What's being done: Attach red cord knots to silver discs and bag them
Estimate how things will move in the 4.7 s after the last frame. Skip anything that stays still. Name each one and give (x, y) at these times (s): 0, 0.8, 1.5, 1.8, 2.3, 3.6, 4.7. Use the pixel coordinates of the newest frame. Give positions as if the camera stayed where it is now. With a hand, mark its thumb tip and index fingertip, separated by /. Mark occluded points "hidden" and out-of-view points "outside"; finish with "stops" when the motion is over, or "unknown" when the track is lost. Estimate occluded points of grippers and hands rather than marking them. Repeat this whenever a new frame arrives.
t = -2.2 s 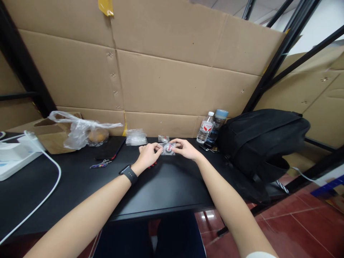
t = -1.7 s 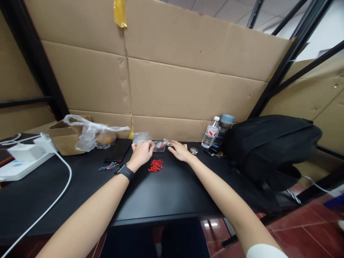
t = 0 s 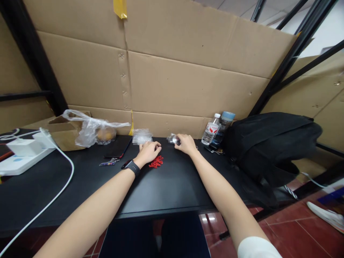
clear bag with silver discs: (175, 140) (182, 142) stops
silver disc: (193, 146) (192, 146) (195, 152) (190, 151) (186, 145) (168, 143) (167, 150)
left hand: (161, 147)/(161, 147) (160, 152)/(160, 154) (161, 162)/(162, 163) (162, 161)/(162, 163) (165, 151)/(166, 152) (163, 144)/(164, 144) (170, 152)/(169, 145)
right hand: (177, 145)/(176, 138) (190, 148)/(189, 141) (196, 156)/(193, 153) (190, 156)/(187, 151) (181, 152)/(178, 142) (168, 145)/(166, 145) (172, 148)/(171, 149)

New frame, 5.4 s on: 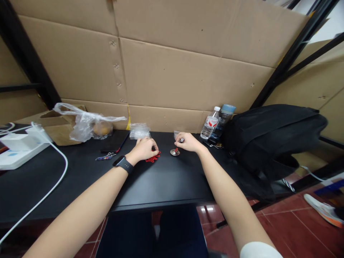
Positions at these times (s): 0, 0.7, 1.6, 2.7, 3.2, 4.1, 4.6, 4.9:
small clear plastic bag: hidden hidden hidden hidden hidden (142, 130) (152, 130) (165, 139)
silver disc: hidden (185, 144) (167, 140) (168, 144) (166, 147) (169, 149) stops
red cord knot: hidden (160, 143) (162, 139) (165, 143) (168, 145) (172, 148) stops
left hand: (157, 151)/(157, 152) (162, 146)/(162, 145) (161, 142)/(162, 142) (164, 143)/(164, 142) (162, 146)/(164, 144) (140, 136)/(140, 138) (148, 131)/(150, 132) (163, 143)/(165, 144)
right hand: (176, 143)/(177, 146) (187, 150)/(184, 144) (161, 147)/(164, 141) (166, 143)/(167, 146) (170, 143)/(170, 145) (181, 139)/(180, 138) (184, 138)/(183, 136) (184, 141)/(183, 140)

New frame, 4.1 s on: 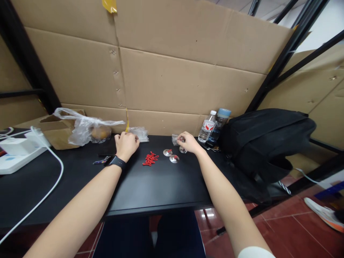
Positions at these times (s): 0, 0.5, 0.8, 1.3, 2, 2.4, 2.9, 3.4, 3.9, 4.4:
small clear plastic bag: (140, 134) (150, 133) (162, 143) stops
silver disc: (183, 150) (183, 150) (183, 150) (183, 148) (182, 143) (173, 140) (165, 142) (163, 142) (163, 145) (161, 147)
left hand: (138, 140)/(138, 141) (146, 135)/(147, 136) (160, 147)/(162, 148) (154, 152)/(153, 153) (154, 153)/(153, 156) (157, 143)/(158, 142) (160, 143)/(160, 143) (159, 143)/(160, 143) (159, 145)/(160, 146) (162, 152)/(165, 142)
right hand: (179, 142)/(178, 141) (182, 141)/(180, 140) (182, 145)/(181, 143) (184, 153)/(181, 148) (180, 149)/(178, 144) (169, 147)/(168, 137) (160, 149)/(162, 140) (160, 144)/(161, 145) (161, 146)/(161, 147) (165, 149)/(164, 149)

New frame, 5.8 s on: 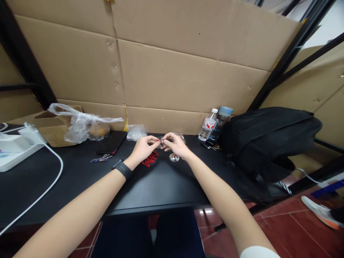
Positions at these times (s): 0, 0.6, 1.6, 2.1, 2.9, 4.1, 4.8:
red cord knot: (162, 143) (166, 142) (169, 146) (169, 146) (167, 143) hidden hidden
left hand: (161, 143)/(160, 143) (160, 150)/(162, 146) (151, 153)/(162, 152) (152, 154)/(162, 153) (154, 152)/(163, 146) (161, 157)/(162, 154) (159, 152)/(160, 149)
right hand: (162, 140)/(163, 139) (164, 144)/(165, 138) (166, 151)/(165, 148) (166, 151)/(165, 148) (167, 147)/(166, 144) (166, 149)/(165, 146) (166, 151)/(165, 150)

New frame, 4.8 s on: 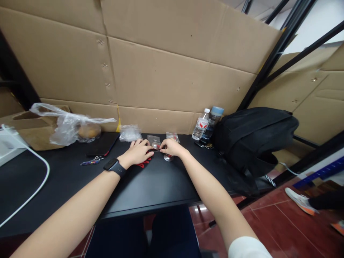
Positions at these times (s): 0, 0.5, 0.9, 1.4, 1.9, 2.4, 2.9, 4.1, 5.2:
small clear plastic bag: (154, 142) (156, 143) (157, 147) (156, 144) (154, 145) (153, 144) (155, 143) (172, 137) (172, 137)
left hand: (154, 153)/(155, 150) (154, 155)/(159, 153) (153, 152)/(158, 143) (151, 145)/(151, 146) (149, 145)/(153, 142) (148, 146)/(151, 145) (149, 143)/(151, 142) (153, 155)/(151, 158) (157, 153)/(156, 154)
right hand: (161, 151)/(160, 150) (160, 147)/(161, 142) (161, 140)/(160, 141) (162, 144)/(162, 146) (161, 146)/(159, 146) (159, 144)/(158, 146) (157, 146)/(159, 145) (178, 153)/(175, 146) (178, 149)/(176, 144)

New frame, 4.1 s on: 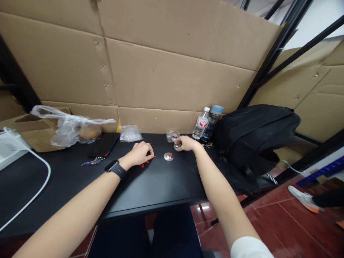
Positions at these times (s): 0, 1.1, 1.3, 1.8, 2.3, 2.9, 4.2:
silver disc: (177, 146) (178, 147) (178, 147) (178, 147) (178, 147) (177, 142) (158, 141)
left hand: (153, 155)/(151, 158) (157, 152)/(156, 153) (157, 152)/(155, 154) (157, 154)/(156, 154) (156, 154)/(156, 155) (156, 155)/(155, 156) (154, 141)/(154, 142)
right hand: (178, 152)/(175, 145) (178, 148)/(176, 143) (177, 149)/(175, 144) (176, 146)/(174, 144) (177, 149)/(175, 143) (177, 148)/(175, 143) (154, 147)/(156, 140)

